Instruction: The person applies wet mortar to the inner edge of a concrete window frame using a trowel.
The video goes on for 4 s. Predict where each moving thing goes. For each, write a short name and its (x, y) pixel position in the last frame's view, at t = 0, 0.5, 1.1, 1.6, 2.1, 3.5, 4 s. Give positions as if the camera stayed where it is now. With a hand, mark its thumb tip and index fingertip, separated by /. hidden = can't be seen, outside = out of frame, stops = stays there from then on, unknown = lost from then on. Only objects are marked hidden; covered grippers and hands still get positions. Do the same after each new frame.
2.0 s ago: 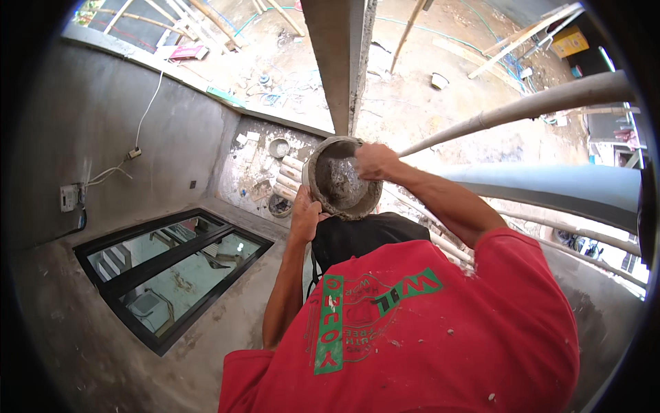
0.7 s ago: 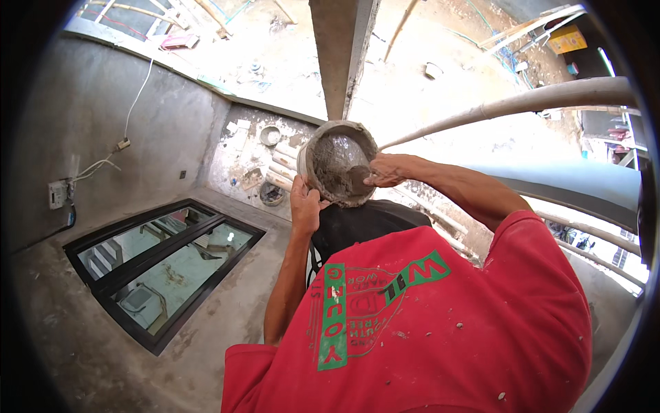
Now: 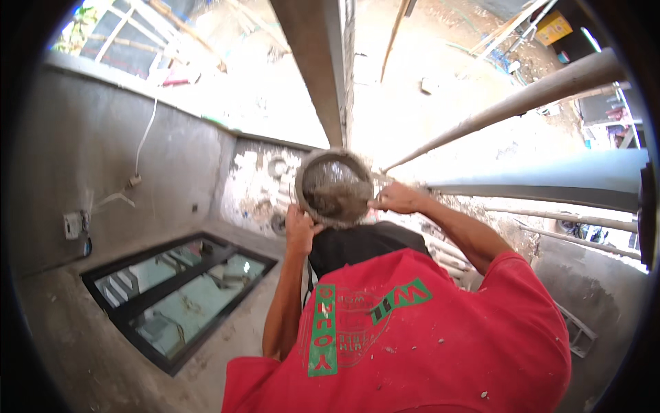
small round mortar bucket: (334, 189) (332, 186) (323, 209) (342, 207) (336, 199) (332, 217) (336, 213)
pointed trowel with wooden handle: (349, 196) (383, 129) (355, 53) (386, 181) (353, 213) (542, 82) (375, 159)
left hand: (311, 216)/(308, 206) (308, 216)/(304, 201) (309, 238)/(303, 227) (318, 232)/(312, 221) (313, 220)/(309, 209) (312, 249)/(305, 235) (314, 243)/(307, 232)
right hand: (370, 206)/(389, 209) (396, 167)/(380, 160) (345, 82)/(360, 68) (404, 207)/(406, 199) (372, 221)/(378, 219) (483, 58)/(508, 68) (379, 197)/(383, 180)

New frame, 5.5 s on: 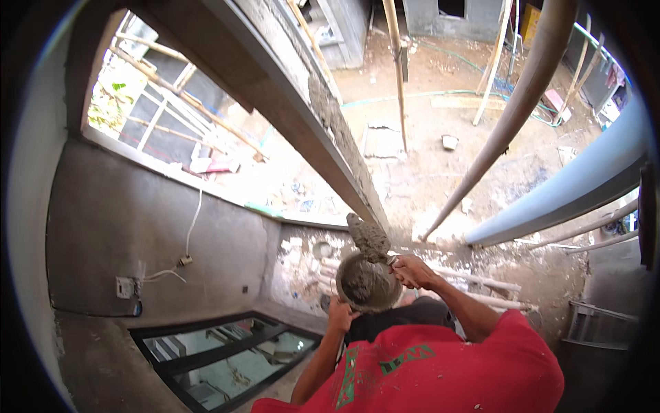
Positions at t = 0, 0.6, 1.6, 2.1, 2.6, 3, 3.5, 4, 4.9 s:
pointed trowel with wooden handle: (371, 242) (477, 74) (389, 262) (384, 288) (375, 201) (495, 59) (386, 209) (397, 247) (380, 270)
left hand: (350, 308)/(346, 295) (349, 311)/(343, 301) (356, 306)/(351, 295) (355, 305)/(350, 294) (351, 301)/(347, 291) (351, 308)/(345, 298) (349, 303)/(343, 295) (354, 299)/(350, 291) (352, 294)/(348, 287)
right hand: (393, 267)/(393, 274) (393, 93)/(422, 82) (408, 274)/(411, 265) (401, 291)/(415, 297) (404, 236)/(393, 234) (422, 79)/(448, 65) (393, 247)/(393, 231) (418, 261)/(421, 257) (403, 276)/(405, 277)

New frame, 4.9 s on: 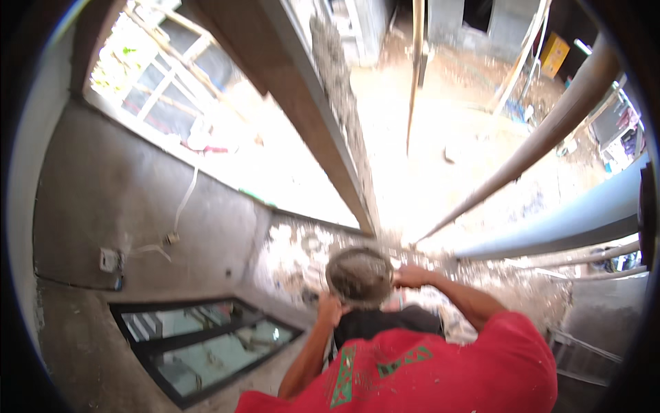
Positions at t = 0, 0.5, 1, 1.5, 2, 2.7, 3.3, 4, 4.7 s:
pointed trowel with wooden handle: (369, 276) (530, 43) (388, 197) (414, 255) (371, 290) (367, 257) (560, 44) (342, 117) outside
right hand: (392, 284)/(394, 286) (473, 97)/(483, 64) (375, 238)/(383, 217) (427, 281)/(430, 269) (393, 284)/(397, 283) (398, 278)/(393, 284) (457, 24)/(496, 23) (358, 141)/(332, 151) (263, 16)/(240, 42)

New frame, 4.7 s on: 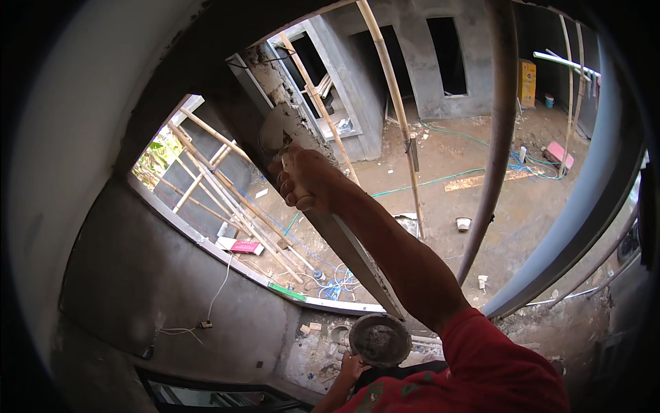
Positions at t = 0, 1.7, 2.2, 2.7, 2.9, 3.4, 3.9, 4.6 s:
small round mortar bucket: (379, 341) (385, 338) (380, 338) (380, 340) (374, 340) (367, 347) (372, 346) (379, 339)
pointed trowel with wooden handle: (276, 134) (396, 324) (384, 349) (378, 304) (363, 226) (500, 108) (395, 305) (390, 341)
right hand: (287, 153)/(277, 169) (409, 331)/(413, 329) (405, 352)/(416, 350) (404, 317)/(399, 325) (394, 267)/(378, 258) (414, 101)/(444, 98) (403, 332)/(406, 319) (408, 335)/(411, 332)

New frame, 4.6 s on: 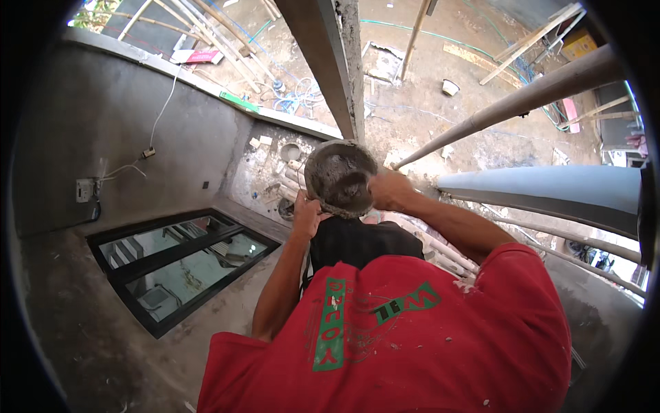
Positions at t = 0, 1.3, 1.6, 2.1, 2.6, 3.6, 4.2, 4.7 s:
small round mortar bucket: (341, 179) (332, 167) (334, 170) (306, 171) (336, 175) (342, 172) (340, 175) (351, 177)
pointed trowel with wooden handle: (354, 186) (351, 106) hidden outside (395, 148) hidden (393, 105) (366, 189)
left hand: (323, 202)/(317, 194) (313, 194)/(308, 182) (314, 202)/(312, 192) (303, 190)/(303, 184) (309, 193)/(305, 187) (318, 193)/(311, 183) (317, 197)/(313, 186) (326, 201)/(323, 190)
right hand: (378, 187)/(381, 183) (385, 146)/(365, 147) (541, 11)/outside outside (399, 185)/(405, 176) unknown

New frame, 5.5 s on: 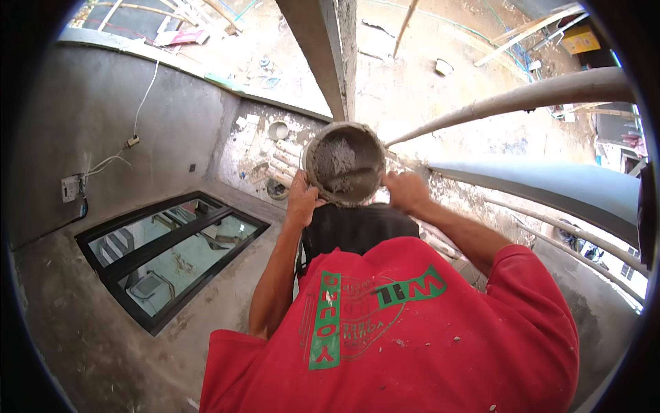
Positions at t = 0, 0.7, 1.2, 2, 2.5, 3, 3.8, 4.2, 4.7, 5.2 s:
small round mortar bucket: (344, 164) (342, 160) (335, 183) (324, 162) (324, 166) (324, 160) (328, 159) (330, 158) (327, 154) (323, 155)
pointed trowel with wooden handle: (355, 181) (342, 187) (346, 169) hidden outside hidden hidden hidden hidden hidden
left hand: (318, 189)/(317, 179) (313, 187)/(311, 170) (315, 199)/(312, 188) (304, 196)/(296, 190) (299, 189)/(297, 182) (302, 182)/(300, 182) (299, 181)/(293, 168) (302, 180)/(296, 167) (298, 173)/(292, 163) (298, 173)/(291, 162)
right hand: (392, 188)/(386, 172) (366, 201)/(368, 199) (377, 196)/(365, 193) outside (399, 12)/(385, 26) unknown

